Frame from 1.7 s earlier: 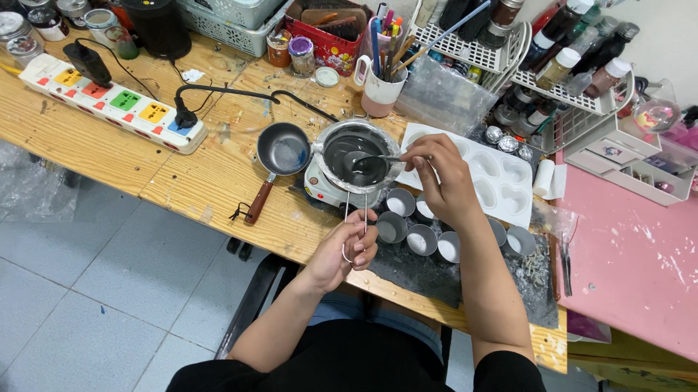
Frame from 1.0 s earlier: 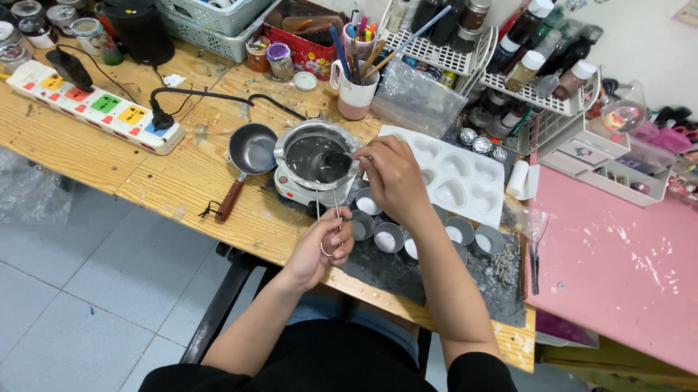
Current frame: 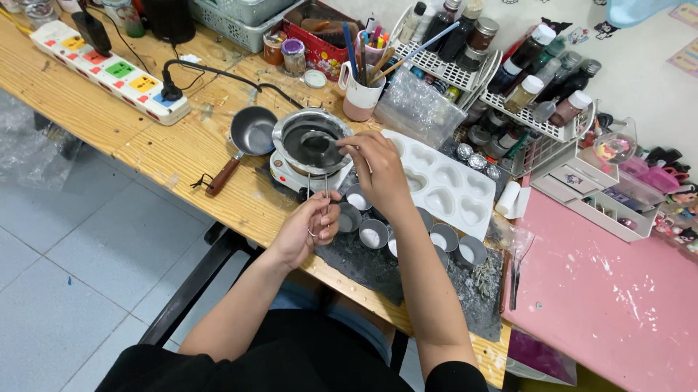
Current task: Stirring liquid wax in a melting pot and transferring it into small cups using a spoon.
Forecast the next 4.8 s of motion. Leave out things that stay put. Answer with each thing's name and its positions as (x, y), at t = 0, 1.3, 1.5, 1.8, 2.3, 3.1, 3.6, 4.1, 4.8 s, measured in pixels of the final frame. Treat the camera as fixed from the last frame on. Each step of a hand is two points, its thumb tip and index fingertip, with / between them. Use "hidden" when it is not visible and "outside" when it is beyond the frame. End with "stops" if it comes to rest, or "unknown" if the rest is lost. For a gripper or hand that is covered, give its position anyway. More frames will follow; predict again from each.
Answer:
metal spoon: (333, 145) (346, 142) (341, 145) (353, 140) (354, 139) (346, 131) (347, 142) (338, 137) (344, 135)
left hand: (325, 200)/(335, 201) (316, 195)/(333, 203) stops
right hand: (348, 150)/(342, 145) (354, 148)/(350, 142) (357, 145)/(351, 144) (363, 142)/(360, 141) (359, 144)/(358, 141) (364, 133)/(360, 133) (380, 128)/(370, 133) (357, 138)/(352, 137) (372, 132)/(364, 134)

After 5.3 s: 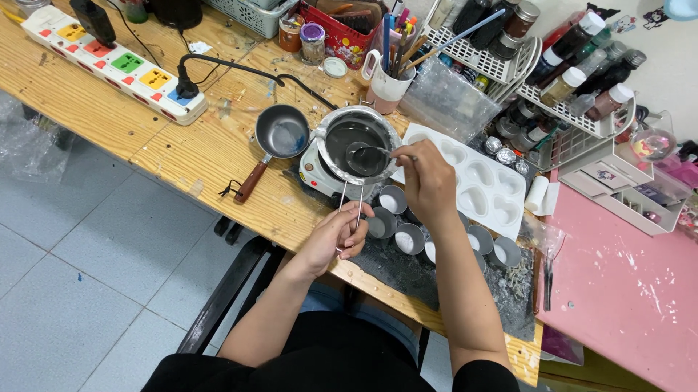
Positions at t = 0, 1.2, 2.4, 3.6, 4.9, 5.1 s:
small metal cup: (358, 157) (352, 159) (356, 162) (354, 160) (349, 159) (342, 157)
right hand: (402, 154)/(397, 153) (400, 155)/(393, 154) (409, 149)/(401, 150) (419, 140)/(409, 144) (425, 144)/(416, 147) (408, 148)/(399, 150)

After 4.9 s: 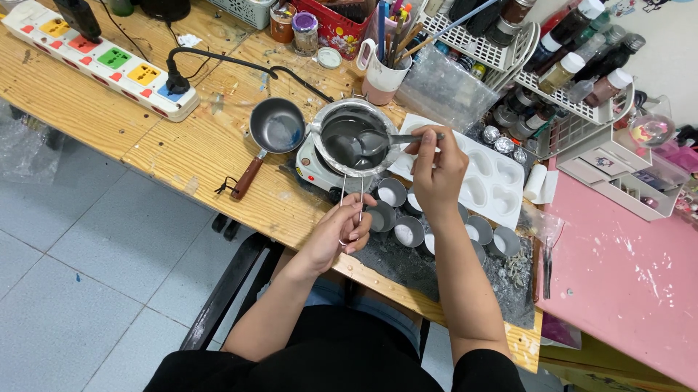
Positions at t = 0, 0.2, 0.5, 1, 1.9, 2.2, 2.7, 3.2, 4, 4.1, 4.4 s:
metal spoon: (397, 139) (383, 145) (386, 143) (389, 147) (396, 142) (396, 146) (381, 156) (393, 148) (389, 139) (391, 137) (396, 138)
small metal cup: (348, 149) (341, 147) (343, 146) (345, 149) (347, 152) (344, 152) (348, 150) (359, 136) (356, 141) stops
right hand: (427, 133)/(417, 135) (409, 137)/(400, 139) (413, 136)/(403, 137) (414, 139)/(406, 143) (423, 136)/(415, 139) (423, 145)/(415, 147) (405, 157)/(400, 161) (417, 151)/(411, 154) (409, 147)/(406, 148) (421, 145)/(415, 146) (415, 137)/(408, 139)

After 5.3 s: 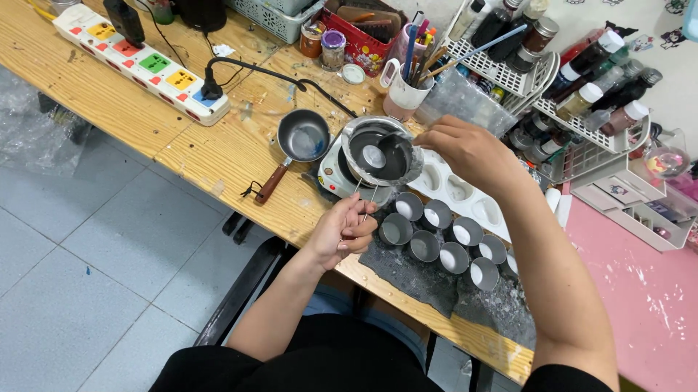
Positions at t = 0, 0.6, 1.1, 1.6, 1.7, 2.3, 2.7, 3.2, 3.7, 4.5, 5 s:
metal spoon: (407, 140) (408, 159) (410, 145) (400, 132) (395, 122) (394, 125) (404, 131) (391, 117) (403, 128) (393, 107) (381, 118)
left hand: (356, 193)/(370, 213) (358, 192)/(372, 213) (367, 199)/(387, 216) (366, 196)/(383, 218) (366, 195)/(382, 218) (366, 193)/(382, 217) (372, 196)/(389, 220) (366, 188)/(374, 218) (372, 190)/(384, 208) (365, 180)/(370, 205) (361, 180)/(362, 201)
right hand: (429, 150)/(418, 142) (420, 149)/(421, 151) (421, 117)/(431, 122) (405, 98)/(413, 104) (398, 98)/(405, 102) (408, 108)/(415, 114) (412, 101)/(419, 112) (393, 101)/(399, 107) (407, 95)/(419, 105) (386, 89)/(395, 97) (378, 109)/(384, 110)

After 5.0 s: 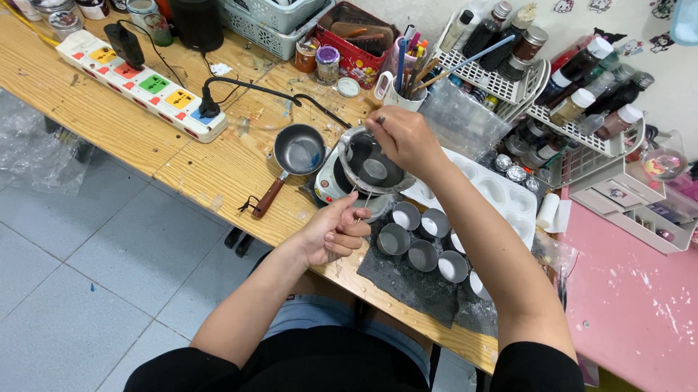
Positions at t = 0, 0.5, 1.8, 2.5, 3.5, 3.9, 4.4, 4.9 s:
metal spoon: (372, 133) (391, 139) (373, 156) (373, 138) (405, 146) (404, 154) (407, 173) (418, 144)
left hand: (356, 193)/(356, 214) (352, 195)/(358, 210) (323, 150)/(325, 153) (321, 152)/(326, 151) (325, 156)/(328, 159) (326, 165)/(328, 168) (326, 181)/(329, 188) (349, 199)/(358, 207)
right hand: (368, 124)/(374, 126) (390, 137)/(399, 137) (371, 155)/(377, 152) (376, 135)/(380, 136) (424, 155)/(414, 150) (421, 161)/(413, 156) (410, 170)/(412, 166) (432, 155)/(430, 148)

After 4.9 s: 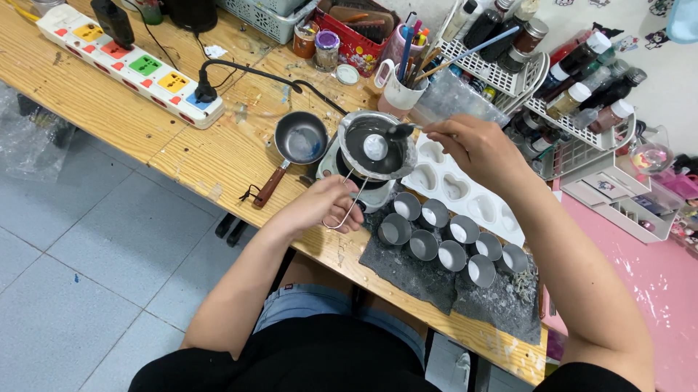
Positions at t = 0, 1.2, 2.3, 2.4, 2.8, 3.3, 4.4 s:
metal spoon: (420, 130) (401, 162) (407, 149) (408, 154) (397, 160) (434, 144) (445, 156)
left hand: (347, 185)/(356, 193) (353, 183)/(362, 208) (374, 196)/(394, 218) (375, 196)/(394, 218) (378, 197)/(399, 217) (369, 192)/(385, 216) (358, 183)/(367, 207)
right hand: (434, 140)/(432, 134) (409, 162)/(411, 163) (418, 162)/(416, 152) (415, 162)/(418, 155) (406, 148)/(407, 157) (466, 149)/(457, 145) (488, 159)/(468, 159)

